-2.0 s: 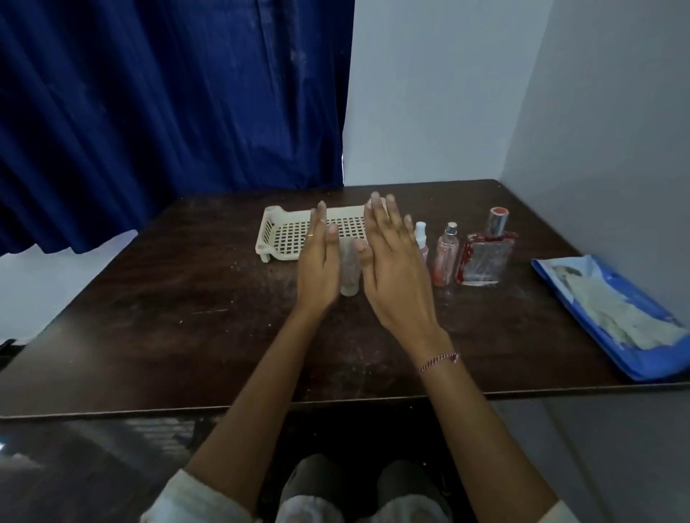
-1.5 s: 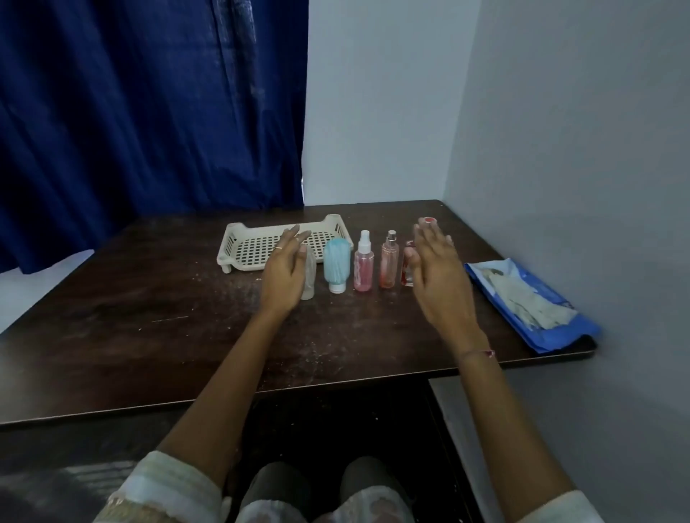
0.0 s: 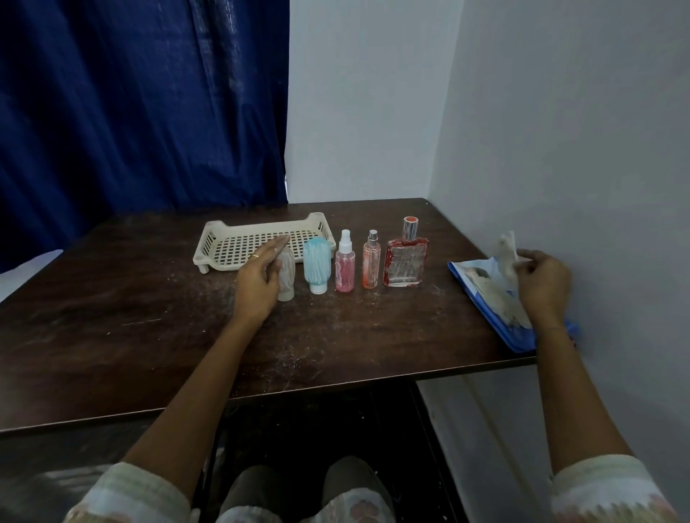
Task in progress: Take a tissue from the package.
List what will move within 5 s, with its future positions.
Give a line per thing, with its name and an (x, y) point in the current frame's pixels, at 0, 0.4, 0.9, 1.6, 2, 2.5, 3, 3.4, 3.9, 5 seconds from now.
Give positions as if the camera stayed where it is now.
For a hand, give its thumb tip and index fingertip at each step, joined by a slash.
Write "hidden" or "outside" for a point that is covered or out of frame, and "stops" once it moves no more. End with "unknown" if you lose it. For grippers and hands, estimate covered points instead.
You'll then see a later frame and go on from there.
white tissue: (508, 259) (483, 273) (496, 293) (500, 292) (497, 295) (511, 293) (510, 291) (502, 289) (516, 295) (490, 282)
right hand: (523, 264)/(522, 252) (488, 272)/(487, 263) (513, 287)/(515, 288) (509, 289)/(501, 281) (494, 282)/(492, 283) (529, 279)/(499, 275) (530, 276)/(514, 273) (508, 292)/(506, 290) (535, 286)/(515, 259) (487, 273)/(492, 272)

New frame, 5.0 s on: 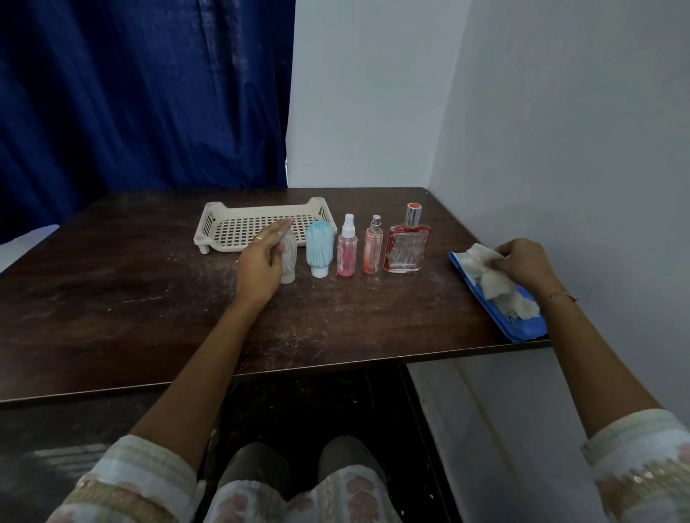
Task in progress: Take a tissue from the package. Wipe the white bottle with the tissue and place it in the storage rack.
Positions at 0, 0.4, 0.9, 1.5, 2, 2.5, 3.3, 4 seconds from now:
white squeeze bottle: (288, 257) (288, 257) (288, 257) (288, 257) (272, 262) (273, 273) (272, 282) (271, 282)
white tissue: (488, 270) (487, 277) (496, 276) (447, 226) (319, 261) (289, 244) (256, 253) (260, 255)
left hand: (278, 243)/(287, 215) (278, 243)/(287, 215) (277, 243)/(286, 214) (276, 244)/(286, 216) (264, 247)/(261, 219) (271, 268)/(263, 245) (269, 268)/(263, 255) (267, 266)/(260, 253)
right hand: (486, 260)/(490, 259) (484, 273)/(493, 271) (488, 259)/(488, 263) (449, 212)/(451, 208) (334, 240)/(326, 231) (286, 247)/(288, 227) (268, 267)/(255, 245) (269, 261)/(259, 241)

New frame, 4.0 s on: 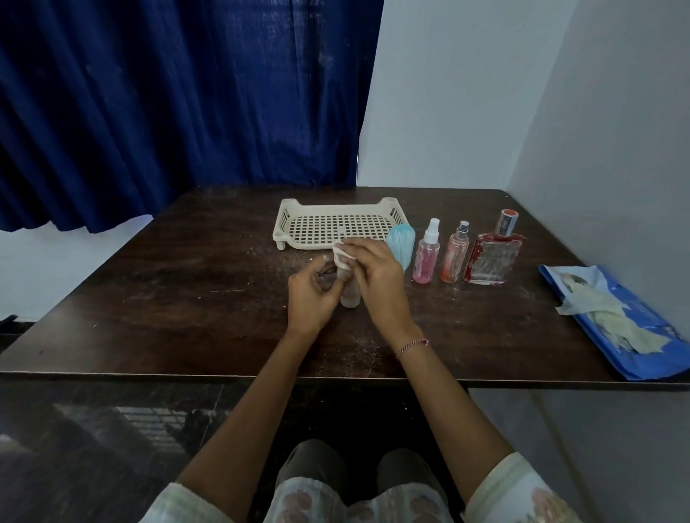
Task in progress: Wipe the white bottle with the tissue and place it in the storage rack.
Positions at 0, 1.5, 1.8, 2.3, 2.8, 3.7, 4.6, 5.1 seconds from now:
white squeeze bottle: (348, 284) (344, 279) (341, 270) (336, 269) (334, 268) (334, 263) (325, 259) (325, 260)
white tissue: (343, 257) (342, 255) (343, 272) (340, 281) (339, 279) (335, 292) (323, 285) (327, 280)
left hand: (348, 268)/(342, 254) (341, 266)/(342, 238) (336, 264)/(338, 240) (334, 258)/(330, 239) (333, 258)/(329, 238) (328, 242)/(338, 224) (311, 235)/(332, 228) (311, 236)/(332, 232)
right hand: (351, 263)/(343, 242) (350, 266)/(343, 247) (348, 277)/(346, 264) (345, 285)/(341, 274) (343, 282)/(339, 271) (336, 292)/(332, 284) (325, 290)/(327, 286) (331, 284)/(328, 279)

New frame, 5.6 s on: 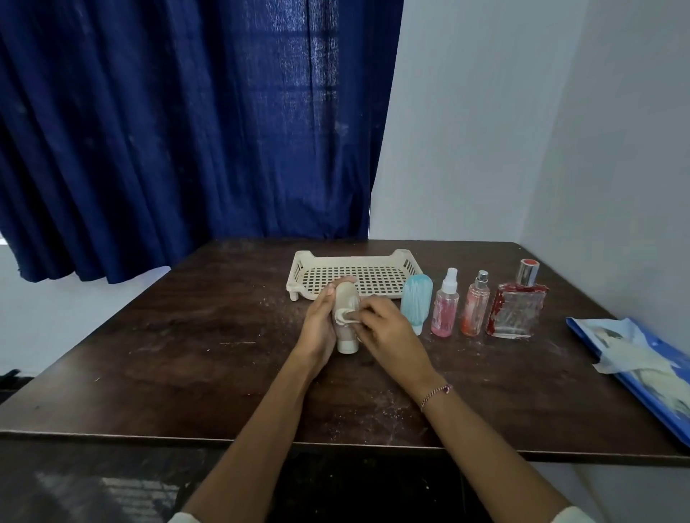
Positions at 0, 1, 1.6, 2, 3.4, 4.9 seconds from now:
white tissue: (345, 316) (363, 297) (352, 308) (361, 298) (360, 316) (345, 339)
left hand: (334, 289)/(355, 283) (350, 293)/(372, 286) (342, 290)/(364, 287) (347, 288)/(367, 285) (337, 283)/(362, 290) (334, 274)/(345, 286)
right hand: (353, 320)/(354, 316) (374, 305)/(370, 292) (360, 313)/(355, 307) (370, 307)/(367, 297) (363, 321)/(361, 310) (347, 342)/(343, 332)

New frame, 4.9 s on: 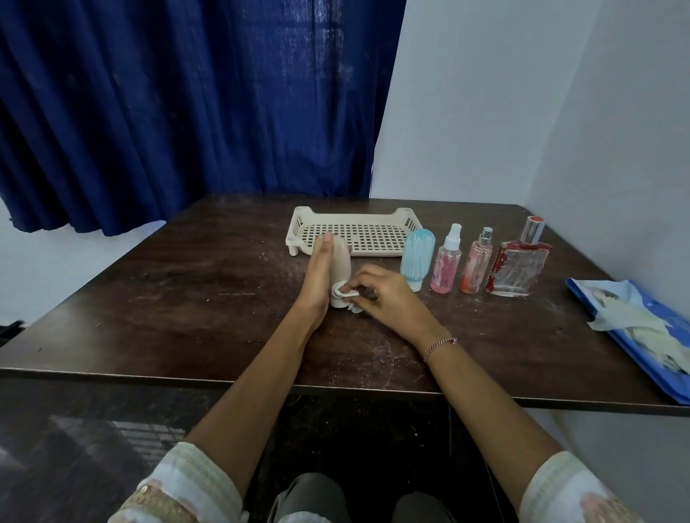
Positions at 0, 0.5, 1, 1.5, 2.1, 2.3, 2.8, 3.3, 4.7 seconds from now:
white squeeze bottle: (340, 270) (338, 271) (333, 266) (340, 268) (345, 274) (349, 283) stops
white tissue: (345, 293) (344, 298) (347, 285) (342, 281) (342, 282) (353, 269) (358, 262) (358, 258) (354, 257)
left hand: (335, 227)/(346, 241) (338, 240)/(342, 242) (322, 238)/(342, 238) (332, 238)/(357, 236) (341, 243)/(365, 243) (345, 242)/(376, 255) (338, 241)/(372, 248) (345, 242)/(373, 245) (338, 242)/(368, 250)
right hand: (347, 297)/(343, 286) (343, 294)/(338, 286) (347, 285)/(343, 272) (343, 285)/(339, 272) (340, 291)/(337, 279) (357, 272)/(354, 259) (364, 263)/(363, 252) (367, 263)/(363, 251) (364, 263)/(355, 248)

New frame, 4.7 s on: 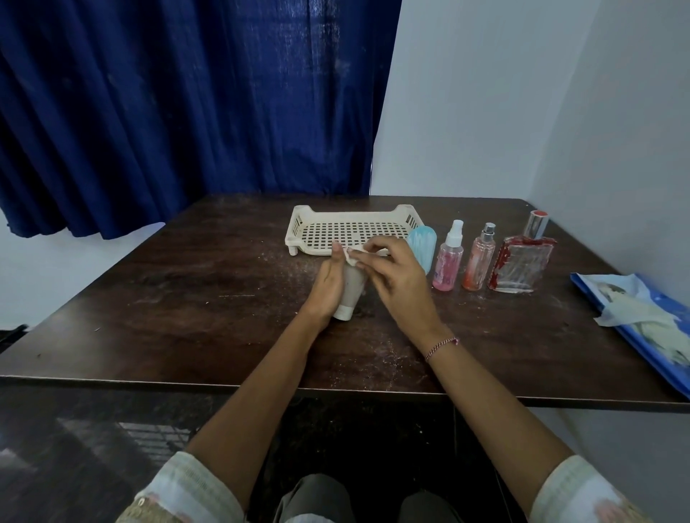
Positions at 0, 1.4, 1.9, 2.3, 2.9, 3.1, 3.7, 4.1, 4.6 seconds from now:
white squeeze bottle: (351, 286) (330, 266) (351, 283) (329, 268) (332, 264) (328, 263) (333, 263) (335, 258) (356, 280)
white tissue: (354, 256) (331, 299) (364, 253) (333, 288) (330, 292) (329, 288) (351, 276) (332, 275) (377, 268)
left hand: (338, 241)/(369, 248) (313, 229)/(345, 237) (347, 242)/(368, 253) (313, 232)/(338, 235) (334, 238)/(329, 227) (329, 241)/(332, 238) (320, 242)/(340, 245) (323, 243)/(357, 244) (347, 241)/(376, 257)
right hand: (365, 261)/(355, 247) (335, 301)/(330, 287) (368, 254)/(366, 239) (338, 290)/(332, 274) (338, 290)/(331, 282) (335, 293)/(329, 284) (358, 270)/(348, 258) (343, 291)/(327, 270) (386, 260)/(373, 233)

